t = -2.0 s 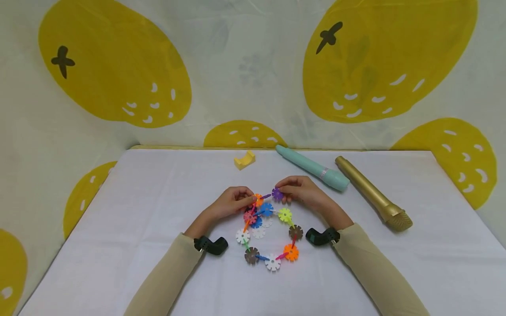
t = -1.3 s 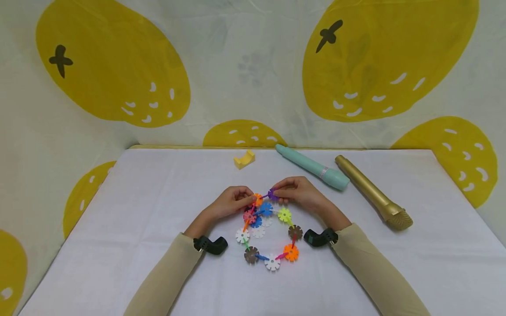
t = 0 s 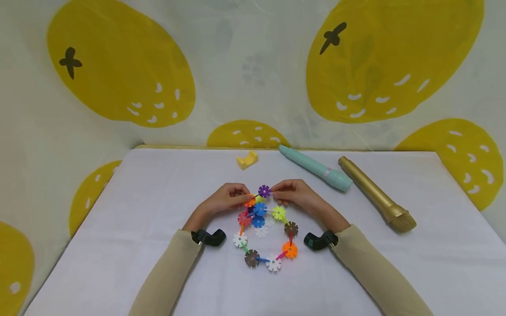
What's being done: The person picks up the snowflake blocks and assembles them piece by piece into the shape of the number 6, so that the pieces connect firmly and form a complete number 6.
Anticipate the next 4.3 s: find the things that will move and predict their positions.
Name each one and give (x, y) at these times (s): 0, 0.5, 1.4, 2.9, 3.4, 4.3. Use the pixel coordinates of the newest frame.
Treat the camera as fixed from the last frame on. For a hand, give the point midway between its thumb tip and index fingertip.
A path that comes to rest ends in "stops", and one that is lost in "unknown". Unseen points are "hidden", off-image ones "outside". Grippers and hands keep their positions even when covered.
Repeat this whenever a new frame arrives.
purple snowflake block: (264, 191) (263, 192) (265, 194) (264, 192) (258, 196) (255, 198)
yellow snowflake block: (259, 200) (259, 200) (260, 202) (274, 192) (267, 195) (263, 197)

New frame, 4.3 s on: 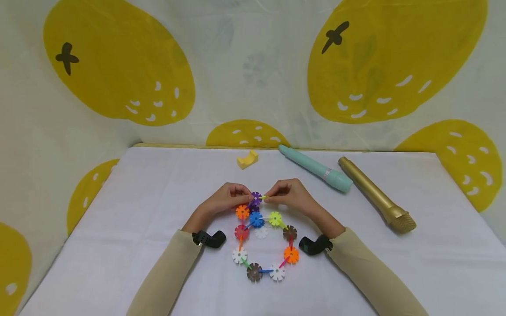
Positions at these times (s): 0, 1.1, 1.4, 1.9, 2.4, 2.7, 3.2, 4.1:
white snowflake block: hidden (270, 217) (272, 213) (271, 200) (273, 195) (272, 196) (270, 197) (266, 195)
right hand: (271, 199) (276, 218) (278, 216) (275, 198) (278, 192) (276, 193) stops

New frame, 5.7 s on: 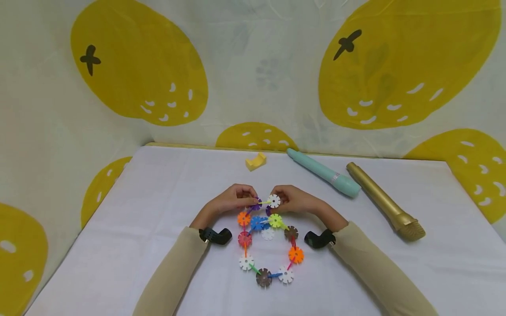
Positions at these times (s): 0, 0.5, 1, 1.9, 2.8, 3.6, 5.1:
purple snowflake block: (256, 204) (257, 202) (256, 200) (251, 206) (250, 211) (249, 211) (243, 213)
yellow snowflake block: (265, 203) (264, 200) (264, 197) (259, 200) (259, 204) (258, 203) (252, 205)
white snowflake block: (274, 201) (273, 198) (272, 195) (266, 198) (266, 201) (266, 199) (260, 201)
dark purple snowflake block: (270, 210) (281, 205) (282, 198) (277, 199) (274, 201) (275, 200) (269, 203)
right hand: (277, 209) (288, 206) (290, 201) (283, 201) (280, 203) (282, 214) (275, 218)

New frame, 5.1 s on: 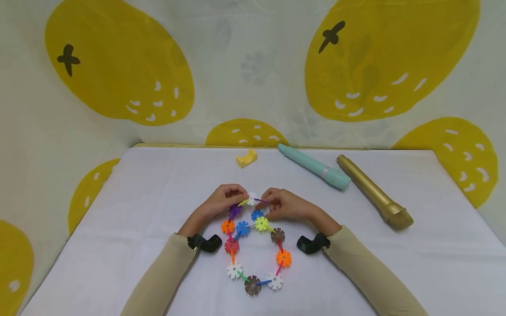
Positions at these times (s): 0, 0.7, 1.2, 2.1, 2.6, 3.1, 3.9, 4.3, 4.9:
blue snowflake block: (257, 215) (260, 209) (267, 203) (269, 200) (267, 200) (264, 201) stops
right hand: (267, 215) (267, 210) (270, 200) (273, 195) (272, 195) (269, 196) (270, 210) (271, 213) (271, 217)

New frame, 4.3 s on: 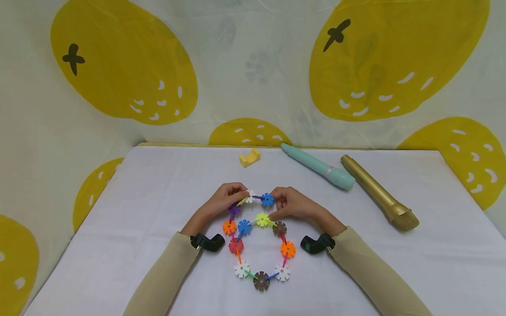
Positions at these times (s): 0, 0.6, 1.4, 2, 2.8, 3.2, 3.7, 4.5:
multicolored snowflake block chain: (261, 243) (261, 242) (261, 243) (261, 241) (261, 240) (261, 240) (261, 241) (265, 233)
purple snowflake block: (235, 211) (234, 210) (235, 210) (234, 209) (234, 209) (235, 210) (234, 211) (246, 201)
yellow snowflake block: (243, 201) (242, 200) (243, 201) (242, 200) (241, 200) (241, 201) (241, 202) (254, 194)
white snowflake block: (251, 197) (249, 195) (250, 196) (249, 195) (249, 196) (249, 198) (249, 199) (260, 190)
dark purple snowflake block: (258, 197) (257, 196) (257, 197) (256, 194) (256, 195) (256, 197) (256, 199) (268, 191)
blue snowflake block: (267, 200) (266, 198) (267, 199) (265, 195) (266, 196) (266, 197) (266, 201) (278, 194)
white snowflake block: hidden hidden hidden (274, 202) (277, 195) (277, 198) (275, 201) (286, 194)
right hand: (274, 213) (274, 217) (278, 217) (280, 204) (282, 198) (282, 201) (280, 204) (293, 196)

